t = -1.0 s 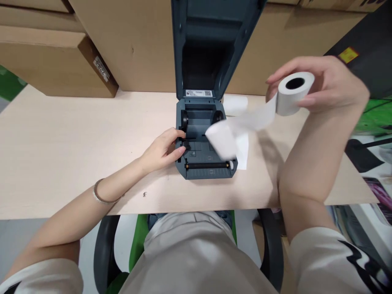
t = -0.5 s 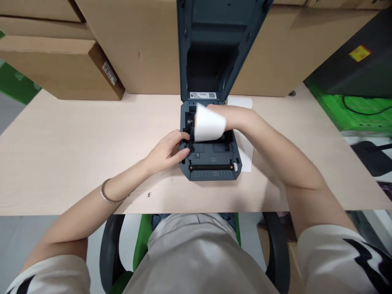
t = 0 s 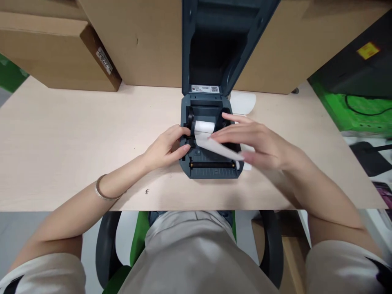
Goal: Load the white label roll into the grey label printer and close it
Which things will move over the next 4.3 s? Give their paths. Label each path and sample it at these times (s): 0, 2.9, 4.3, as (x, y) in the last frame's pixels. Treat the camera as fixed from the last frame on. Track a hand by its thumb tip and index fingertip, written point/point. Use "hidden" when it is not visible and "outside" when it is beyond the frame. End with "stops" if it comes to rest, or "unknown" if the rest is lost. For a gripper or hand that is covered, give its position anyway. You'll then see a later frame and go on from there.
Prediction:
grey label printer with hinged lid: (209, 118) (212, 130) (212, 132)
right hand: (231, 152)/(211, 145) (227, 172)/(220, 156) (215, 180)/(220, 147)

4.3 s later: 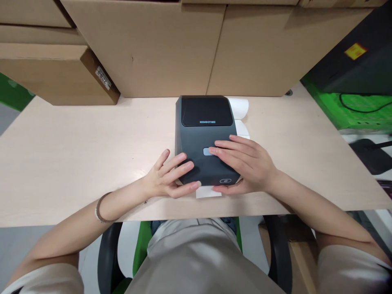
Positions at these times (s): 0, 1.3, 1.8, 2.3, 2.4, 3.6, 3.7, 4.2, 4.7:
grey label printer with hinged lid: (207, 140) (204, 127) stops
small white paper roll: hidden (201, 134) (205, 132) (267, 72) (268, 91) hidden hidden hidden (271, 118)
large white label roll: (239, 108) (239, 108) (239, 108) (239, 108) (239, 108) (275, 97) (283, 95) (204, 124) (200, 130)
left hand: (194, 183)/(196, 186) (187, 193)/(193, 143) (185, 190)/(195, 145) (183, 190)/(190, 148) stops
right hand: (211, 187)/(211, 157) (218, 60)/(206, 58) (187, 124)/(192, 115) (275, 82)/(268, 74) (272, 95)/(268, 87) (273, 118)/(266, 87) (271, 123)/(263, 88) (214, 139)/(204, 119) (204, 140)/(193, 122)

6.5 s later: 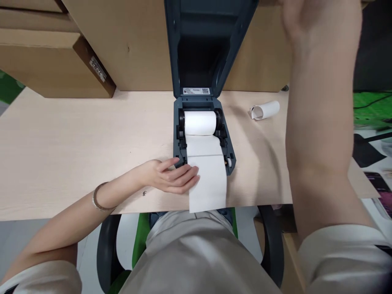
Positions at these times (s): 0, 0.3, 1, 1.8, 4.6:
grey label printer with hinged lid: hidden hidden (208, 128) (205, 133) (201, 120)

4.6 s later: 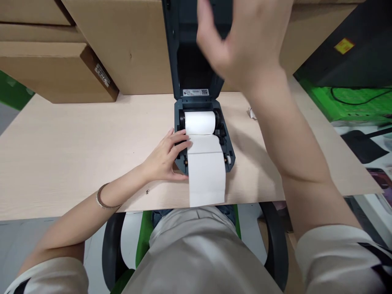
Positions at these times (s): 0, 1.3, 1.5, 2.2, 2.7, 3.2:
small white paper roll: (252, 113) (252, 113) (252, 113) (252, 113) (263, 110) (275, 89)
large white label roll: (200, 123) (249, 68) (242, 89) (235, 107) stops
right hand: (199, 8)/outside (236, 96)/(258, 50) (240, 104)/(242, 78) (264, 92)/(256, 87) (262, 115)/(261, 108) (283, 88)/(279, 82)

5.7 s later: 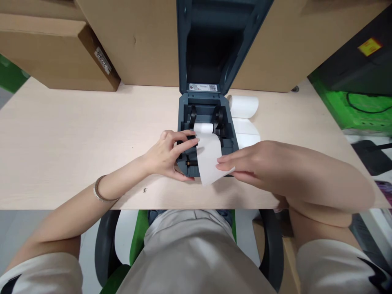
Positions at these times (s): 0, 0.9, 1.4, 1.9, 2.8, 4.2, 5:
grey label printer with hinged lid: (206, 118) (206, 118) (206, 118) (206, 118) (207, 114) (209, 131) (210, 130)
left hand: (193, 183)/(197, 140) (193, 183)/(198, 142) (193, 183)/(200, 143) (198, 174)/(204, 177) (193, 183)/(198, 186) (195, 178)/(204, 161) unknown
right hand: (232, 166)/(218, 172) (224, 166)/(213, 167) (228, 174)/(212, 172) unknown

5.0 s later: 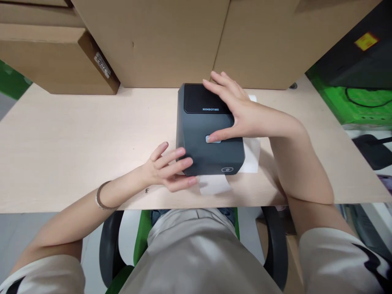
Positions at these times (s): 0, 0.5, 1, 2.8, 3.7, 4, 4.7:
grey label printer with hinged lid: (209, 129) (211, 116) (207, 116) stops
small white paper roll: (203, 128) (203, 128) (203, 128) (204, 123) (265, 109) (268, 113) hidden
large white label roll: (252, 99) (252, 99) (252, 99) (252, 99) (252, 99) (252, 99) (271, 87)
right hand: (211, 142)/(199, 84) (258, 127)/(261, 31) (253, 50)/(275, 16) (202, 122)/(195, 121) (263, 109)/(268, 103) (247, 110)/(242, 88) (254, 122)/(253, 75)

